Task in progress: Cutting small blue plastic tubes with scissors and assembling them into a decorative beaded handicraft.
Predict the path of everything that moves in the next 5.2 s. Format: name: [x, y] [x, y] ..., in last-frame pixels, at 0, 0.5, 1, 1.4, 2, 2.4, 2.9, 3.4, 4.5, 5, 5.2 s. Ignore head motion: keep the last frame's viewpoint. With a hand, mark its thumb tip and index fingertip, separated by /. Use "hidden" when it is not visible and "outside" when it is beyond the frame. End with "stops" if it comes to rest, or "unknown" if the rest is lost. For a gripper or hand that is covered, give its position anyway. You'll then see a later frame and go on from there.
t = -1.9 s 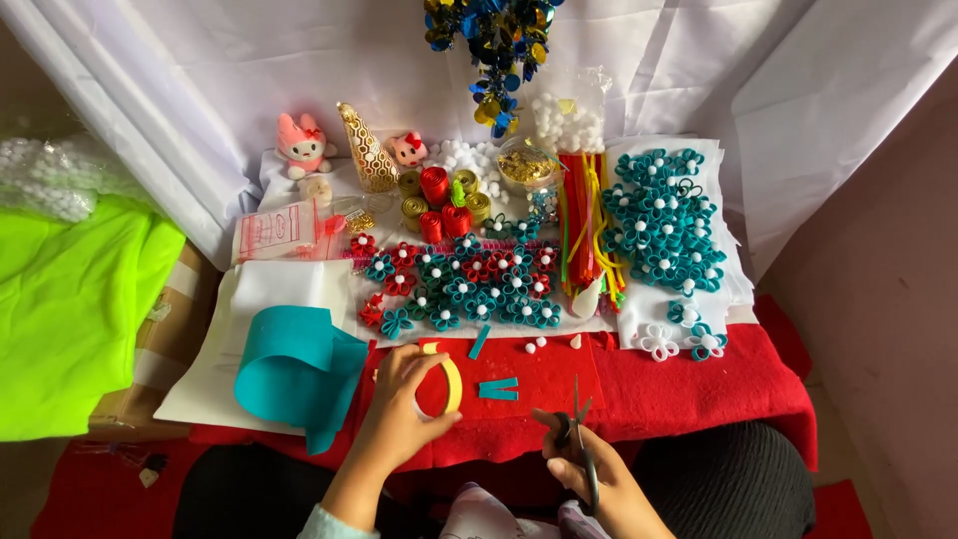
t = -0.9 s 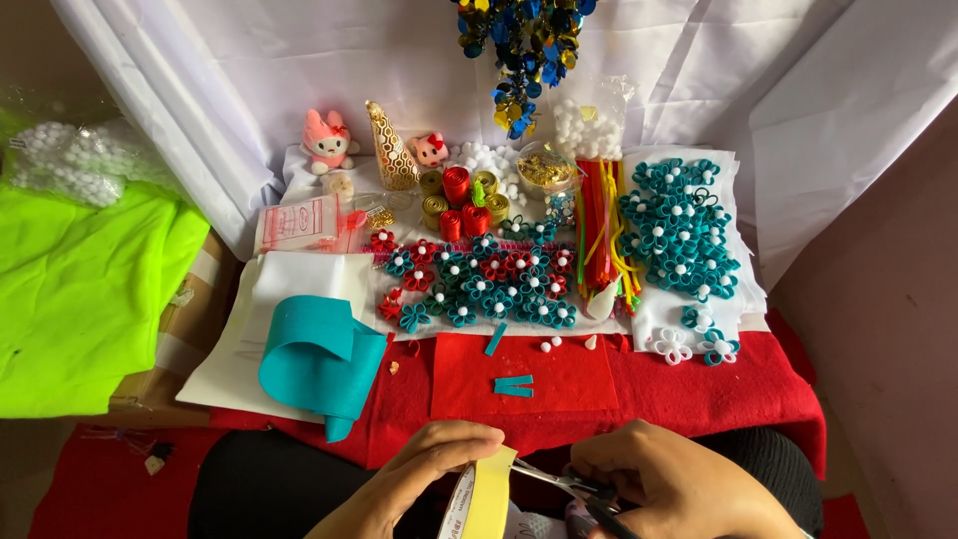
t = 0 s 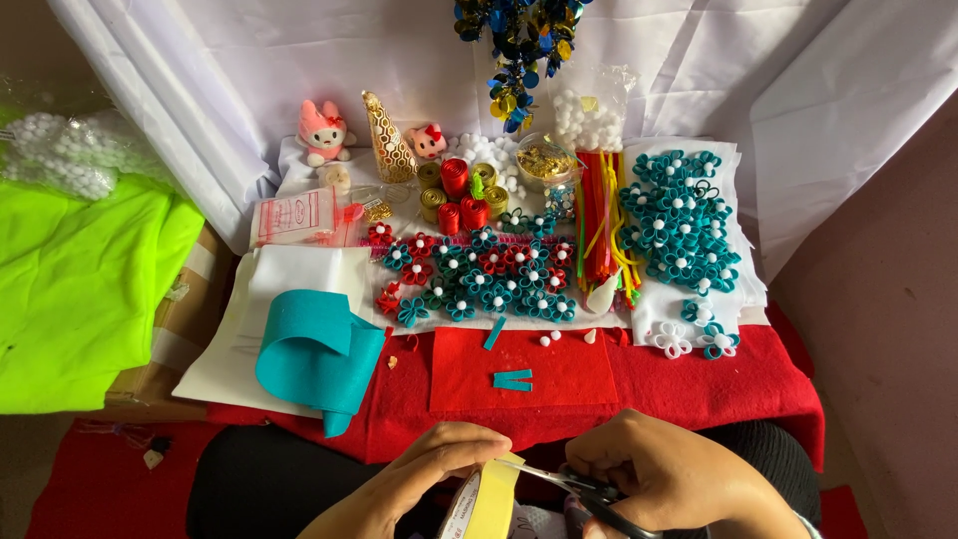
yellow tape roll: [481, 506] [481, 503] [481, 503] [481, 503] [481, 510] [473, 488] [460, 376] stops
black-handled scissors: [575, 485] [573, 485] [573, 485] [573, 485] [574, 479] [560, 434] [561, 425] [532, 438] [528, 440] [530, 436] [536, 418]
small piece of yellow tape: hidden hidden hidden hidden [500, 453] [494, 402] [500, 389] [505, 377] [506, 376] [503, 374] [491, 366]
left hand: outside/[501, 454] outside/[497, 438] outside/[496, 439] outside/[496, 437] [470, 512]/[498, 444] [463, 534]/[483, 399] [487, 408]/[467, 318] [444, 446]/[465, 353] [449, 452]/[462, 355] [451, 452]/[465, 358] [452, 429]/[456, 352]
right hand: [589, 526]/[613, 510] [585, 533]/[610, 515] [585, 535]/[610, 517] [582, 534]/[614, 520] [583, 521]/[611, 507] [564, 484]/[572, 443] [556, 468]/[563, 431] [520, 476]/[517, 457] [521, 474]/[523, 482] [517, 470]/[528, 475] [528, 446]/[539, 421]

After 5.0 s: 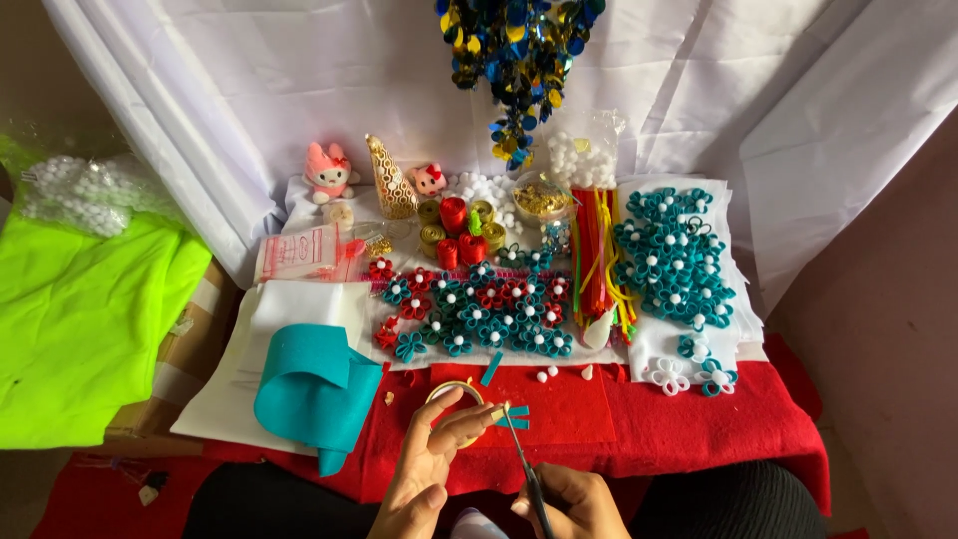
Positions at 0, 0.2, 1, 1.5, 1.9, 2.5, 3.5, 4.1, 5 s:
black-handled scissors: [528, 472] [535, 453] [576, 414] stops
small teal strip: [513, 424] [513, 424] [513, 424] [513, 424] [513, 424] [501, 411] [505, 404] [494, 466] [489, 464]
small piece of yellow tape: hidden [520, 399] [544, 397] [540, 392] [540, 392] hidden hidden hidden hidden
left hand: [448, 486]/[464, 392] [450, 463]/[455, 386] [462, 484]/[460, 401] [501, 519]/[491, 427] [501, 511]/[488, 427] [486, 494]/[474, 430] [476, 463]/[476, 428] [493, 480]/[494, 458] [484, 482]/[481, 472]
right hand: [517, 507]/[528, 513] [527, 482]/[539, 456] [570, 429]/[567, 423] [524, 433]/[518, 435] [523, 433]/[520, 426] [519, 424]/[517, 393] [531, 430]/[526, 375] [518, 493]/[490, 423] [515, 482]/[523, 413]

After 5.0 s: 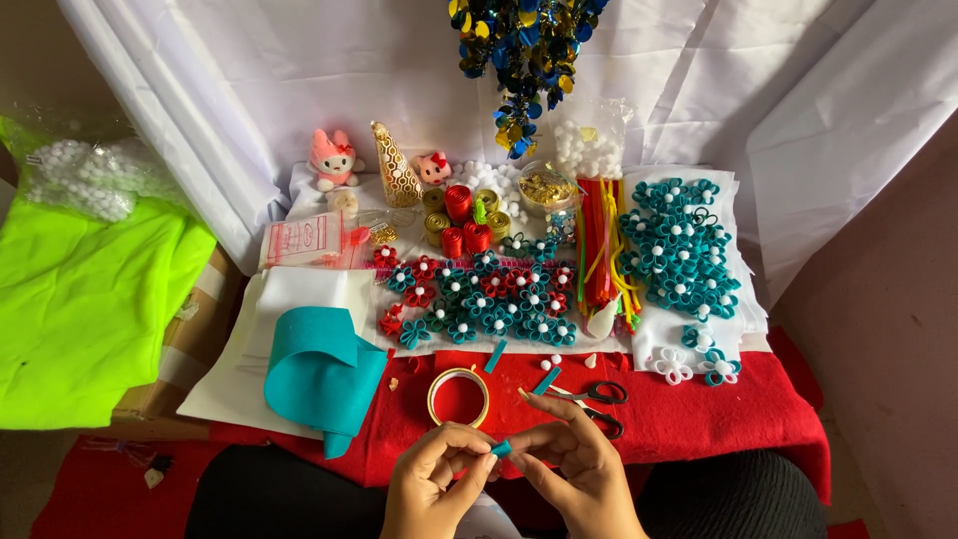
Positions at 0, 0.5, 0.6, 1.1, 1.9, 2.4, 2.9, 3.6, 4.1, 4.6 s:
small teal strip: [500, 448] [493, 443] [485, 441] [483, 443] [486, 454] [476, 455] [496, 452] [506, 461] stops
small piece of yellow tape: [521, 391] [525, 391] [530, 396] [507, 445] [503, 454] [497, 455] hidden hidden hidden hidden
left hand: [490, 466]/[487, 455] [494, 456]/[489, 443] [489, 455]/[486, 440] [486, 457]/[487, 442] [496, 466]/[495, 449] [491, 466]/[489, 450] [493, 468]/[489, 456] [498, 479]/[498, 468] [493, 482]/[502, 467] [493, 486]/[485, 474]
right hand: [521, 466]/[529, 398] [514, 460]/[530, 397] [519, 464]/[536, 401] [527, 464]/[516, 450] [524, 462]/[511, 459] [526, 461]/[516, 454] [508, 476]/[510, 460] [507, 477]/[513, 461] [506, 482]/[512, 464] [506, 486]/[515, 462]

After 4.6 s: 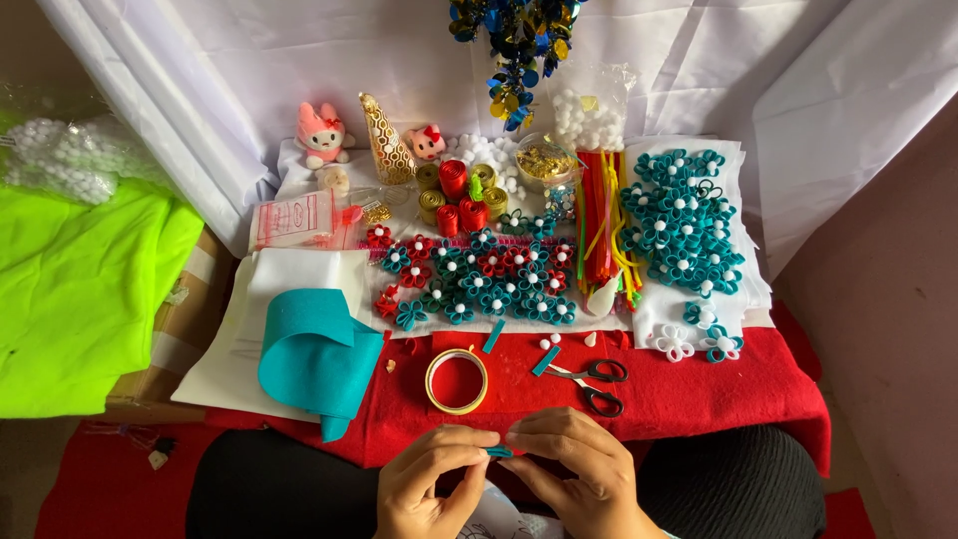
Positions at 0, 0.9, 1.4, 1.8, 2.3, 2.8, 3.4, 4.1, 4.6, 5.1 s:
small teal strip: [498, 451] [508, 381] stops
small teal strip: [545, 361] [545, 361] [538, 357] [536, 359] [504, 385] [486, 422] [484, 419] [477, 417] [472, 413] [470, 411]
left hand: [490, 468]/[481, 456] [449, 434]/[447, 405] [457, 434]/[457, 405] [454, 435]/[454, 404] [488, 442]/[488, 406] [489, 450]/[487, 415] [483, 447]/[480, 425] [481, 441]/[480, 422] [474, 436]/[473, 418] [475, 436]/[473, 417]
right hand: [503, 468]/[512, 444] [520, 397]/[521, 385] [554, 362]/[562, 347] [551, 359]/[555, 355] [528, 402]/[525, 393] [500, 439]/[502, 435] [498, 438]/[504, 433] [503, 429]/[501, 424] [553, 373]/[548, 360] [548, 370]/[547, 364]

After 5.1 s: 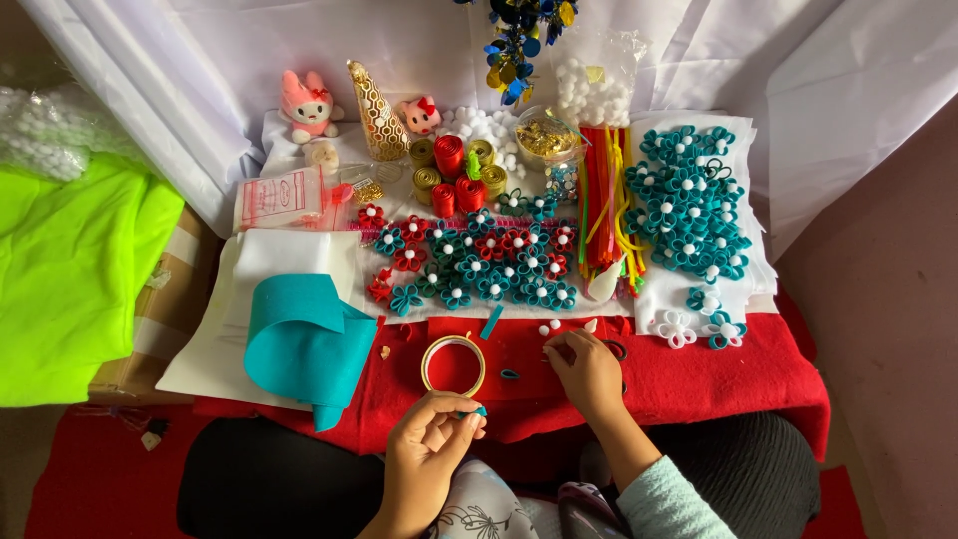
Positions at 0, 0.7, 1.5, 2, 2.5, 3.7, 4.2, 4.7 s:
small teal strip: [477, 412] [463, 402] [493, 420] [494, 421] [493, 420] [505, 428] [512, 433] [519, 440]
small piece of yellow tape: hidden [567, 340] [504, 422] [504, 425] [504, 423] [514, 427] hidden hidden
left hand: [478, 427]/[476, 408] [464, 414]/[465, 401] [489, 433]/[488, 422] [493, 432]/[489, 421] [496, 435]/[493, 419] [502, 445]/[500, 430] [507, 448]/[506, 436] [511, 451]/[510, 444]
right hand: [551, 355]/[550, 348] [592, 355]/[574, 341] [538, 467]/[523, 422] [542, 463]/[515, 431] [541, 455]/[513, 425] [521, 457]/[521, 442] stops

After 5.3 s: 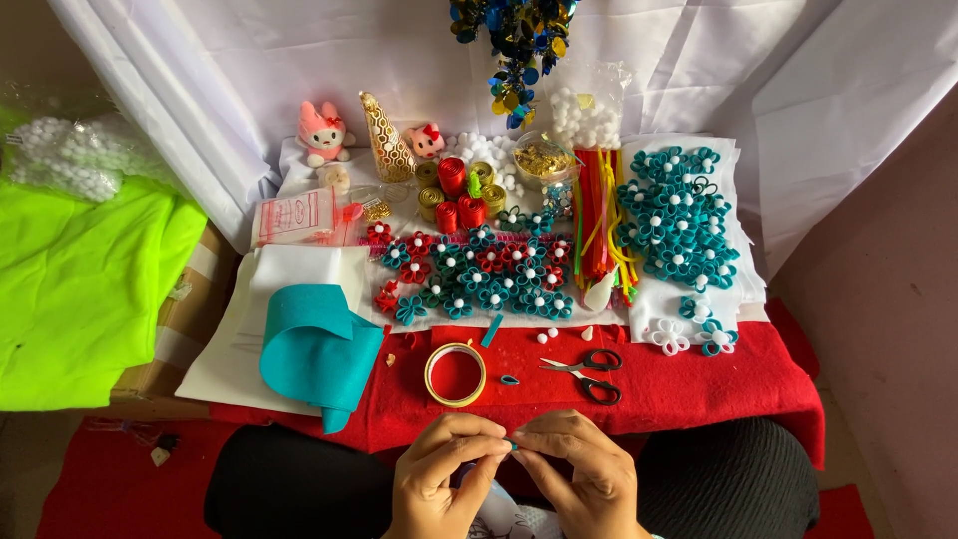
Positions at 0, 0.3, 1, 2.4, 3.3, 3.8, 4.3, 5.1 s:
yellow tape roll: [455, 374] [455, 374] [455, 374] [455, 377] [470, 419] [465, 486] [477, 500] [480, 513]
black-handled scissors: [585, 373] [585, 373] [585, 373] [585, 367] [616, 392] [588, 430] [584, 488] [578, 495]
small teal strip: [513, 446] [516, 451] [512, 444] [531, 370] stops
left hand: [504, 460]/[508, 448] [501, 464]/[511, 448] [503, 459]/[502, 451] [476, 404]/[461, 355] [471, 455]/[474, 382] outside/[474, 430] outside/[493, 444] outside/[512, 461]
right hand: [518, 459]/[517, 443] [515, 463]/[518, 447] [522, 458]/[524, 437] [551, 386]/[554, 371] [625, 427]/[639, 400] [598, 464]/[596, 442] [590, 535]/[606, 499] outside/[607, 506]

